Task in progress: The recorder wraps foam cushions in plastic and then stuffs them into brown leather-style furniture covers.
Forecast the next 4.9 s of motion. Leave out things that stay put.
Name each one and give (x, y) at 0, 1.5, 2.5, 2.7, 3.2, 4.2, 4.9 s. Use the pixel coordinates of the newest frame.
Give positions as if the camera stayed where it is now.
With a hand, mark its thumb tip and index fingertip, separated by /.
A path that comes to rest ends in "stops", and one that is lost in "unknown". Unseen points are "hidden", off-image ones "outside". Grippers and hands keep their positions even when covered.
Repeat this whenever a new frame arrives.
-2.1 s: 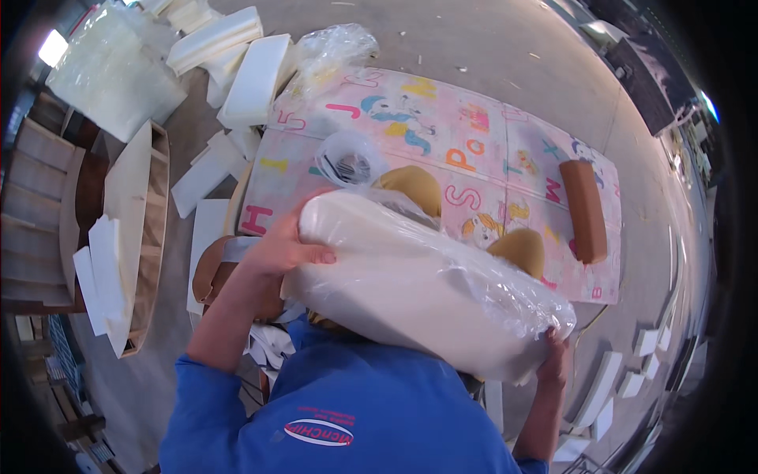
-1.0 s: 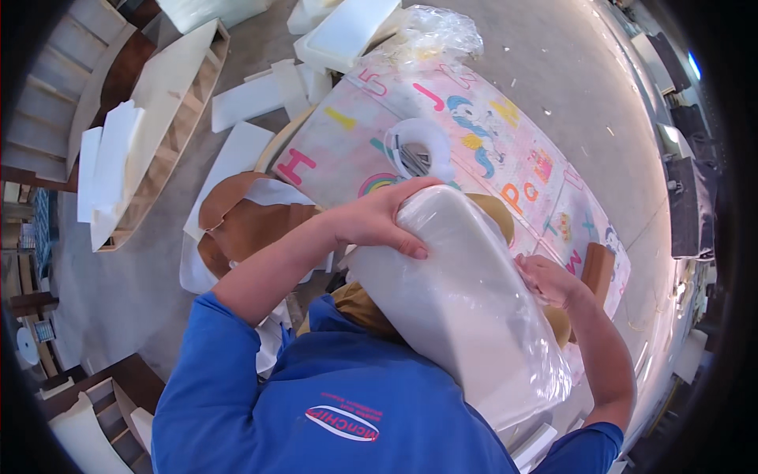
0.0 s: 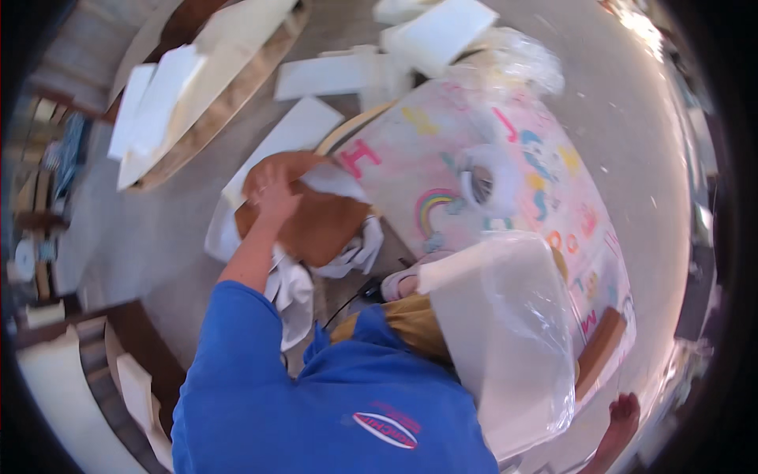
brown leather-style cover: (306, 211) hidden outside outside outside outside (516, 347)

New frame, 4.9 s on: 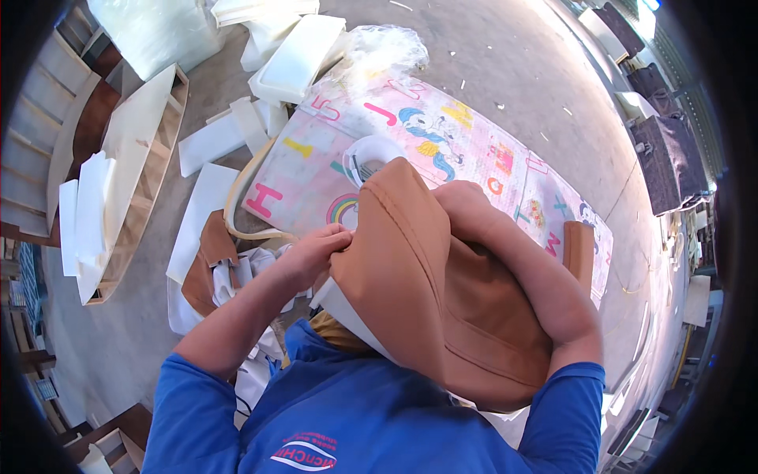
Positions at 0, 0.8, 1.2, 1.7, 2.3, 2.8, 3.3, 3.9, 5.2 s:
white foam cushion wrapped in plastic: (349, 318) hidden hidden hidden (504, 387) hidden hidden (538, 439) (520, 447)
brown leather-style cover: (432, 296) (439, 350) (462, 373) (473, 399) (481, 408) (492, 418) (463, 424) (490, 456) (485, 448)
left hand: (355, 230)/(363, 236) (351, 369)/(370, 297) (344, 288)/(342, 238) (364, 300)/(373, 262) (383, 286)/(397, 261) unknown
right hand: (427, 214)/(430, 211) (446, 311)/(427, 305) (536, 344)/(517, 341) (568, 424)/(541, 418) (554, 459)/(544, 445) (547, 459)/(543, 450) (521, 459)/(516, 452) (515, 456)/(517, 446) (490, 473)/(499, 459)

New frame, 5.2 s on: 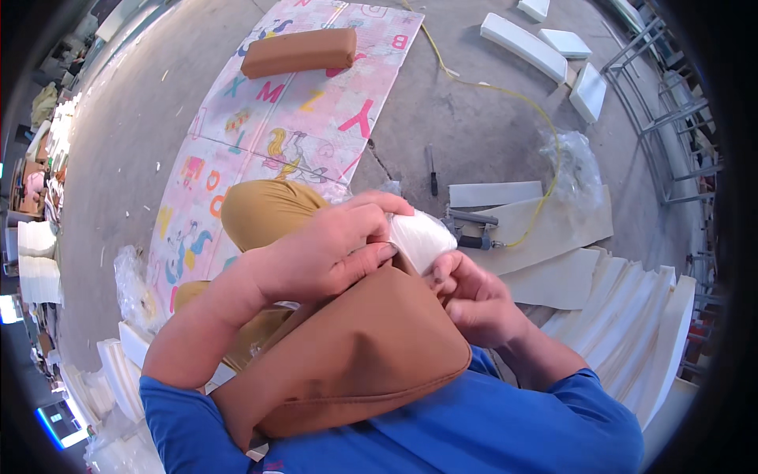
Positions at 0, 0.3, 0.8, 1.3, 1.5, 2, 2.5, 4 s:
white foam cushion wrapped in plastic: (417, 237) (422, 240) (421, 212) (416, 187) (417, 189) hidden hidden (230, 343)
brown leather-style cover: (343, 361) (354, 358) (369, 327) (366, 308) (369, 308) (360, 304) (342, 295) (166, 310)
left hand: (389, 259)/(380, 257) (392, 263)/(380, 262) (403, 225)/(387, 222) (396, 195)/(386, 204) (402, 190)/(389, 200) (360, 194)/(347, 206) (356, 196)/(340, 202) (170, 413)/(161, 393)
right hand: (453, 303)/(435, 274) (455, 282)/(450, 261) (447, 217)/(449, 207) (440, 183)/(448, 176) (434, 183)/(442, 176) (387, 191)/(393, 188) (364, 201)/(369, 201) (269, 149)/(256, 147)

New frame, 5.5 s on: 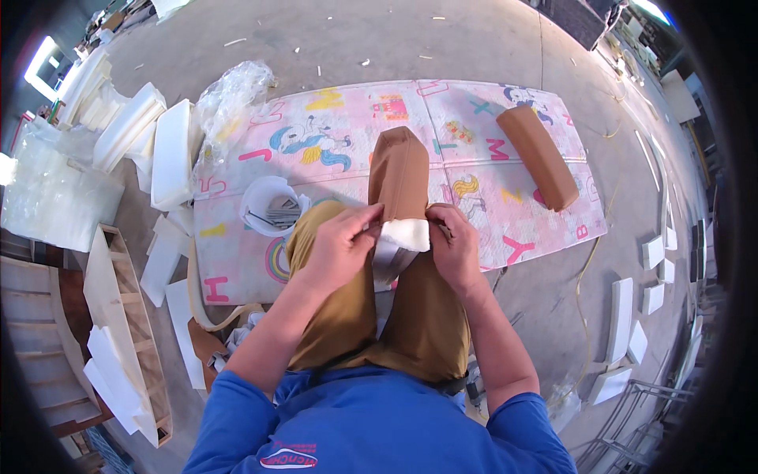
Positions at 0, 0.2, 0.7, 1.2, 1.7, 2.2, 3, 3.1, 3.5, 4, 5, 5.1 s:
white foam cushion wrapped in plastic: (403, 239) (406, 237) (404, 233) (400, 221) (404, 235) (397, 226) (400, 231) (397, 228) (400, 224) (418, 241) (412, 233) (412, 238)
brown leather-style cover: (399, 178) (407, 176) (396, 171) (398, 163) (408, 175) (404, 168) (392, 172) (390, 170) (401, 168) (401, 180) (384, 173) (384, 176)
left hand: (369, 230)/(380, 208) (378, 214)/(385, 200) (376, 215)/(379, 200) (368, 193)/(378, 190) (382, 201)/(386, 205) (380, 182)/(383, 191) (376, 229)/(371, 210) (377, 228)/(370, 210) (408, 233)/(380, 202) (424, 236)/(404, 230) (394, 243)/(392, 240) (395, 243)/(390, 242)
right hand: (430, 228)/(431, 213) (432, 228)/(434, 215) (432, 210)/(432, 204) (429, 182)/(421, 187) (418, 223)/(424, 222) (411, 225)/(424, 190) (426, 230)/(430, 213) (425, 225)/(427, 212) (425, 204)/(429, 204) (435, 236)/(443, 233) (423, 220)/(421, 212) (430, 229)/(429, 221)

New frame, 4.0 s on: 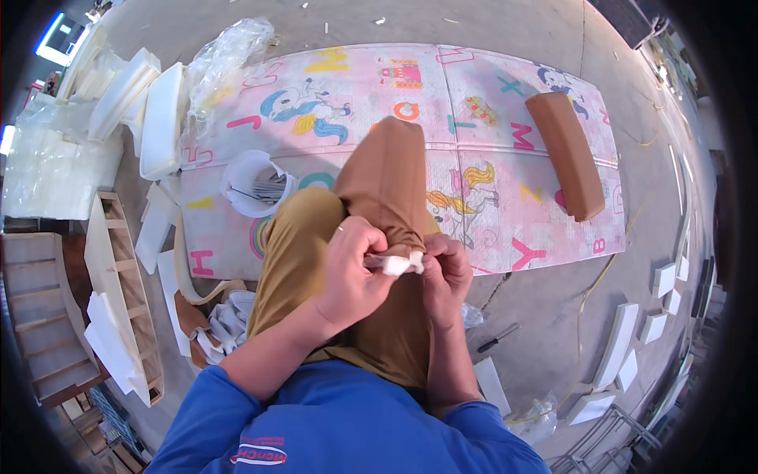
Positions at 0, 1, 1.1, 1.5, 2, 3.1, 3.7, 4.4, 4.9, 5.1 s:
white foam cushion wrapped in plastic: (397, 263) (381, 264) (382, 269) hidden hidden (341, 253) hidden hidden hidden hidden
brown leather-style cover: (386, 180) (356, 178) (356, 180) (372, 194) (383, 226) (334, 155) (366, 148) (369, 141) (366, 146) (362, 150)
left hand: (405, 258)/(377, 252) (359, 269)/(355, 268) (361, 270)/(352, 270) (364, 295)/(354, 294) (366, 135)/(374, 127) (342, 224)/(334, 184) (371, 211)/(367, 155) (338, 210)/(327, 183) (310, 215)/(291, 203) (314, 237)/(296, 229)
right hand: (421, 257)/(431, 254) (400, 248)/(396, 241) (408, 260)/(406, 253) (414, 287)/(422, 279) (423, 331)/(430, 330) (366, 213)/(367, 202) (381, 204)/(387, 193) (347, 212)/(377, 197) (333, 209)/(361, 197) (335, 212)/(359, 199)

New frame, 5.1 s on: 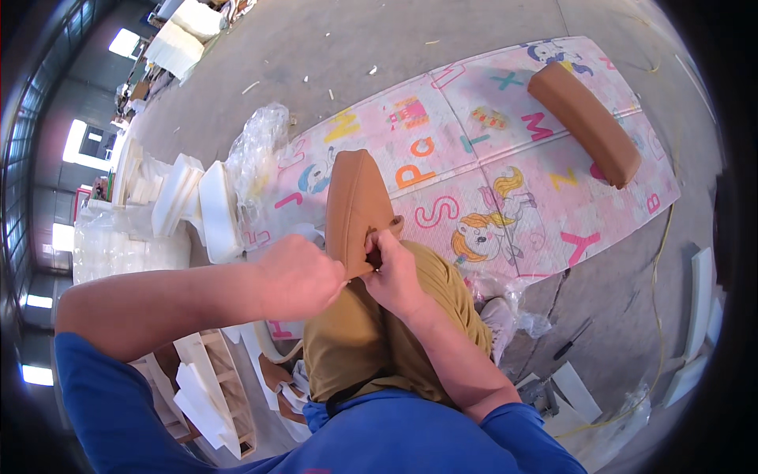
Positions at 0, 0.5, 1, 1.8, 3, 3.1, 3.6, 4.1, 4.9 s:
white foam cushion wrapped in plastic: hidden hidden hidden hidden (367, 328) (362, 329) (360, 311) (382, 311) (380, 317)
brown leather-style cover: (358, 210) (380, 223) (330, 239) (411, 341) (339, 270) (335, 270) (326, 249) (347, 246) (361, 249)
left hand: (332, 288)/(318, 285) (365, 286)/(346, 272) (325, 239)/(302, 192) (336, 242)/(354, 237) (344, 330)/(335, 302) (339, 325)/(329, 301) (325, 288)/(322, 273) (356, 315)/(351, 275) (379, 328)/(354, 303)
right hand: (357, 264)/(371, 249) (389, 279)/(397, 271) (427, 274)/(432, 256) (397, 270)/(358, 253) (395, 319)/(384, 298) (393, 317)/(379, 296) (381, 273)/(369, 263) (404, 278)/(406, 276) (391, 291)/(406, 302)

